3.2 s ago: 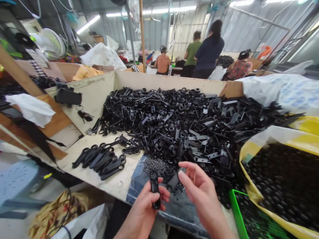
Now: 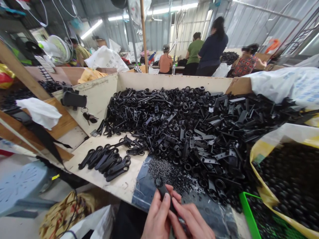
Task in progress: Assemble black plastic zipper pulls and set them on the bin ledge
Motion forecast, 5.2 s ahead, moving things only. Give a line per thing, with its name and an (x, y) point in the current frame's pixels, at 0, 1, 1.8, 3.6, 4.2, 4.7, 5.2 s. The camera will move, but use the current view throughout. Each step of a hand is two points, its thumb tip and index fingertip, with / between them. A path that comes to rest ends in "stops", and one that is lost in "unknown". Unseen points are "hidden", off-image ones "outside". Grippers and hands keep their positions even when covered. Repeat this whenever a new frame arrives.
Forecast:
black plastic ring-ended zipper pull: (164, 194) (127, 190) (125, 171) (122, 173) stops
black plastic ring-ended zipper pull: hidden hidden hidden (152, 190) (158, 199) (157, 198) (157, 212)
left hand: (166, 194)/(170, 188) (127, 192)/(130, 186) (130, 173)/(132, 163) (157, 185)/(158, 181) (160, 182)/(160, 184) (158, 189)/(166, 187) (157, 210)/(167, 196)
right hand: (174, 209)/(170, 200) (137, 186)/(140, 192) (166, 151)/(166, 153) (168, 171)/(169, 178) (169, 200)/(162, 190) unknown

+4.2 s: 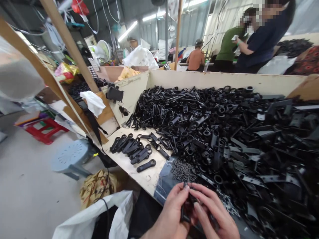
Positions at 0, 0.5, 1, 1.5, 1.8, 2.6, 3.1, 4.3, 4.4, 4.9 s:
black plastic ring-ended zipper pull: (185, 201) (183, 200) (184, 214) (187, 215) (189, 216) (192, 225) (184, 220) (176, 200) (175, 188) (177, 184)
left hand: (189, 184)/(187, 186) (187, 191)/(191, 191) (183, 211)/(194, 201) (197, 215)/(202, 212) (198, 221)/(200, 217) (199, 225)/(204, 227) (183, 227)/(186, 202) (182, 204)/(181, 200) (179, 193)/(177, 192) (175, 184)/(177, 188)

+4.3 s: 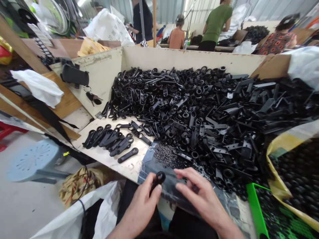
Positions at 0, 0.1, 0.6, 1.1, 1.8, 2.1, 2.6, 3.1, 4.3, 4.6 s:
black plastic ring-ended zipper pull: (158, 182) (157, 172) (159, 167) (164, 167) (164, 166) (156, 174) (155, 182) (159, 183) (164, 191) (165, 191)
left hand: (163, 185)/(163, 181) (161, 175)/(159, 175) (157, 168)/(159, 171) (164, 167)/(162, 168) (163, 166)/(163, 170) (165, 173)/(164, 178) (165, 182)/(164, 188) (172, 187)/(168, 190) (174, 205)/(174, 197) (167, 206)/(173, 203)
right hand: (178, 184)/(173, 175) (185, 173)/(181, 173) (172, 168)/(169, 171) (179, 170)/(175, 173) (182, 175)/(178, 178) (177, 176)/(172, 178) (174, 183)/(168, 187) (174, 185)/(171, 189) (173, 191)/(171, 191) (174, 190)/(171, 191)

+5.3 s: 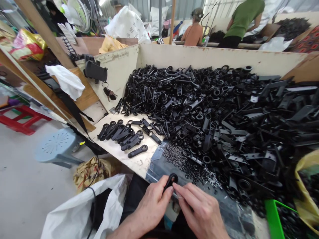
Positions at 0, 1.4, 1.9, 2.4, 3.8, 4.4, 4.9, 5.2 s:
black plastic ring-ended zipper pull: (169, 184) (167, 182) (165, 183) (165, 183) (165, 180) (152, 171) (146, 171) (156, 162)
left hand: (172, 187)/(175, 188) (173, 182)/(173, 188) (171, 182)/(172, 185) (170, 184)/(169, 179) (170, 177)/(169, 182) (157, 170)/(158, 170) (148, 170)/(148, 171) (162, 160)/(162, 161)
right hand: (182, 193)/(172, 186) (185, 198)/(171, 184) (186, 200)/(172, 191) (184, 201)/(173, 198) (182, 200)/(171, 192) (180, 173)/(173, 171) (233, 163)/(227, 156) (236, 159)/(232, 151)

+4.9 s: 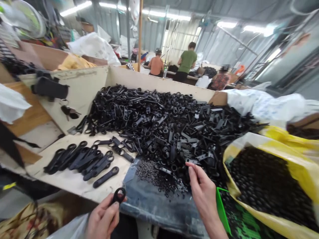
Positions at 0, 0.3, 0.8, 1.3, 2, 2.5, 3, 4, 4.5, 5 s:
black plastic ring-ended zipper pull: (117, 199) (128, 186) (138, 184) (147, 182) (150, 179) (150, 184) (150, 190) (148, 200) (145, 218) (91, 187)
left hand: (119, 198)/(120, 198) (134, 181)/(135, 182) unknown
right hand: (190, 168)/(187, 163) (191, 164)/(189, 157) (193, 160)/(190, 164) (194, 143)/(191, 144) (176, 161)/(172, 160) (165, 168)/(164, 171) unknown

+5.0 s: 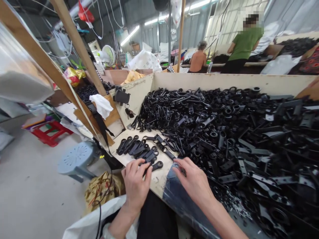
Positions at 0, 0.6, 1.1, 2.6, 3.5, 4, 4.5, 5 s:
black plastic ring-ended zipper pull: (146, 171) (155, 167) stops
black plastic ring-ended zipper pull: (169, 155) (186, 177) (175, 176) (196, 177) (198, 199) (199, 215) (200, 216) (203, 219)
left hand: (151, 168)/(152, 166) (177, 176)/(178, 179) (183, 162)/(184, 168) (205, 170)/(199, 171) unknown
right hand: (175, 168)/(173, 163) (195, 180)/(191, 183) (223, 193)/(214, 189) (213, 172)/(210, 174) unknown

